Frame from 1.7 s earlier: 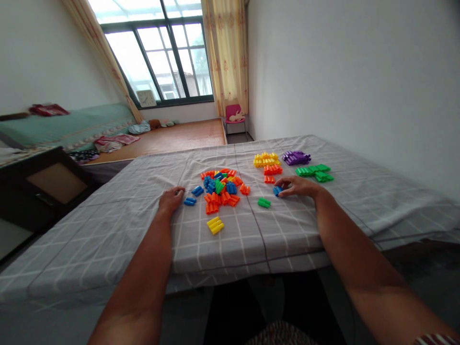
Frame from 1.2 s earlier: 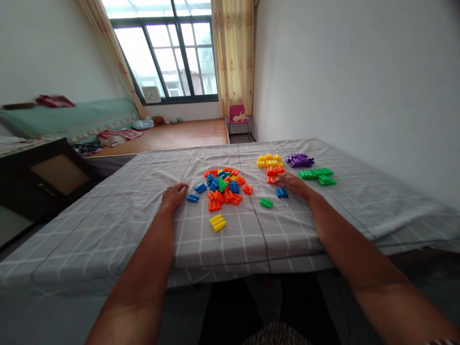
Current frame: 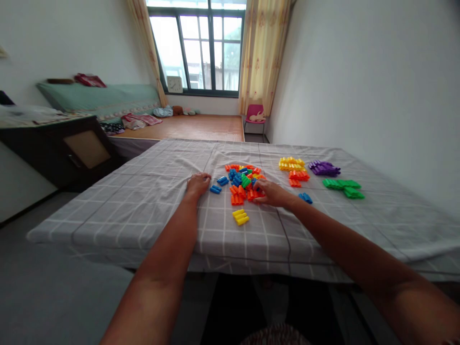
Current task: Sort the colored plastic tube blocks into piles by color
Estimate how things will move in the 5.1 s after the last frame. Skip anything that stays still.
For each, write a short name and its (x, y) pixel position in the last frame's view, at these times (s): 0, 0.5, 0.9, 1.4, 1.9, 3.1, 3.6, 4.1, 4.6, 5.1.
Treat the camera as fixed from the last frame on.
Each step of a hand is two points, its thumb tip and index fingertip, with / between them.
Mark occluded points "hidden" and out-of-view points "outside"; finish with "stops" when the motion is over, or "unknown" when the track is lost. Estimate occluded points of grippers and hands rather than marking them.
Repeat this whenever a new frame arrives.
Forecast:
orange tube block: (254, 194) (280, 174) (282, 174) (287, 174) (287, 174) hidden hidden hidden hidden hidden
orange tube block: (269, 189) (269, 189) (269, 189) (268, 187) (267, 184) (286, 175) hidden hidden hidden hidden
orange tube block: hidden hidden hidden hidden (254, 171) (254, 171) (259, 173) (273, 172) (278, 174) (278, 175)
right hand: (254, 200)/(252, 193) (281, 177)/(284, 170) (281, 176)/(279, 173) (264, 192)/(256, 179) (266, 188)/(262, 180) (275, 171)/(272, 165) (261, 178)/(259, 173) (274, 176)/(274, 169) (285, 179)/(277, 169) (280, 175)/(278, 166)

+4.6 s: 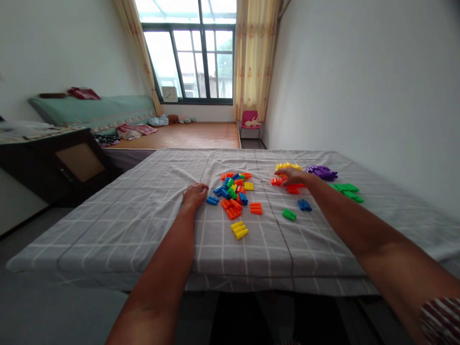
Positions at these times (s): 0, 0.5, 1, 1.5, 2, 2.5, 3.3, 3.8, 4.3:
orange tube block: (247, 175) (247, 175) (249, 175) (270, 171) (277, 179) (277, 181) hidden hidden hidden
orange tube block: hidden hidden hidden (235, 204) (235, 204) (235, 204) (273, 198) (284, 189) (285, 189)
right hand: (284, 185)/(275, 176) (279, 181)/(276, 173) (248, 180)/(247, 175) (275, 176)/(268, 172) (281, 181)/(275, 177) (237, 206)/(232, 200) (275, 201)/(271, 199) (281, 191)/(280, 189) (260, 209)/(258, 202)

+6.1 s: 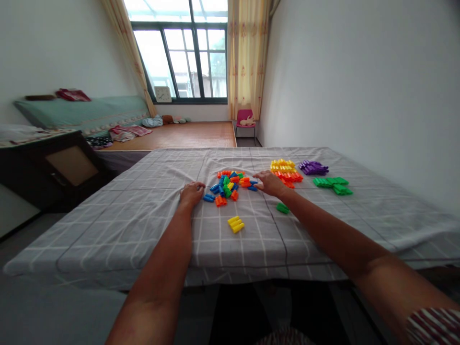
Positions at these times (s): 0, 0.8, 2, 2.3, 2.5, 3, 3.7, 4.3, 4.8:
blue tube block: (253, 186) (254, 196) (309, 198) stops
blue tube block: hidden hidden hidden (227, 195) (237, 195) (263, 189) (317, 197) stops
green tube block: (282, 208) (282, 208) (282, 208) (282, 208) (282, 208) (282, 208) (282, 208) (285, 195) (338, 187)
right hand: (257, 186)/(255, 179) (252, 204)/(246, 196) (231, 197)/(221, 192) (229, 201)/(223, 195) (242, 201)/(237, 194) (265, 195)/(266, 189) (319, 201)/(313, 195) (285, 199)/(283, 195) (328, 185)/(334, 187)

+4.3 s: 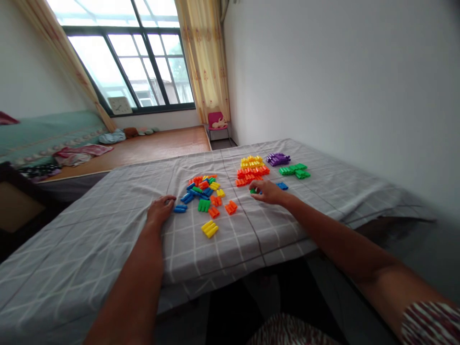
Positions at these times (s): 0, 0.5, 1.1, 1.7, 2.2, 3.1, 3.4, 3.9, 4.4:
green tube block: (254, 191) (298, 174) hidden hidden hidden hidden hidden hidden hidden
orange tube block: (231, 207) (231, 207) (231, 207) (241, 189) (241, 193) (242, 183) hidden hidden hidden
orange tube block: hidden hidden hidden hidden (204, 187) (204, 187) (196, 190) (203, 184) (217, 184)
right hand: (254, 195)/(252, 191) (290, 174)/(296, 174) (283, 174)/(283, 168) (237, 198)/(234, 192) (244, 196)/(239, 191) (221, 178)/(219, 171) (203, 193)/(201, 189) (201, 185)/(203, 184) (215, 182)/(216, 181)

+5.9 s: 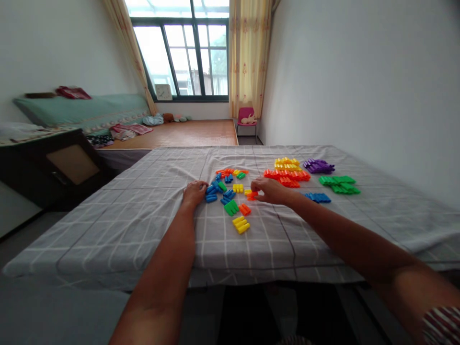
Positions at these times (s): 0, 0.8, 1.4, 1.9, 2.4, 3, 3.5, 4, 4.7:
orange tube block: (252, 195) (268, 203) (286, 164) hidden hidden hidden hidden hidden hidden
yellow tube block: (241, 224) (241, 224) (241, 224) (241, 224) (241, 224) (241, 224) (229, 212) (231, 208) (231, 208)
orange tube block: (244, 209) (244, 209) (244, 209) (244, 209) (244, 209) (244, 209) (232, 202) (226, 198) (226, 198)
small yellow tube block: hidden (249, 192) (249, 192) (249, 192) (249, 192) (235, 192) hidden hidden hidden
right hand: (256, 197)/(253, 194) (271, 210)/(261, 205) (282, 172)/(281, 165) (256, 170)/(254, 170) (223, 176)/(224, 173) (237, 199)/(230, 189) (233, 220)/(224, 201) (230, 176)/(229, 173) (225, 174)/(222, 168)

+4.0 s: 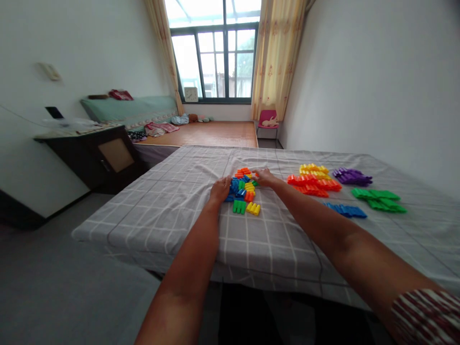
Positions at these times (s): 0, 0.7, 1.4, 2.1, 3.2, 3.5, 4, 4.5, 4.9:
orange tube block: (241, 174) (244, 174) (320, 177) (332, 184) hidden hidden hidden hidden hidden
orange tube block: hidden hidden (240, 173) (240, 173) (240, 173) (240, 173) (240, 173) (240, 174) (258, 175)
left hand: (230, 177)/(234, 181) (231, 177)/(234, 183) (228, 178)/(233, 181) (227, 177)/(228, 181) (223, 182)/(225, 187) (225, 180)/(225, 184) (228, 178)/(230, 180) stops
right hand: (253, 177)/(252, 174) (248, 174)/(245, 168) (320, 178)/(322, 176) (326, 181)/(324, 186) (275, 197)/(268, 195) (275, 197)/(269, 196) (269, 191)/(265, 190) (240, 175)/(237, 172) (260, 177)/(258, 174)

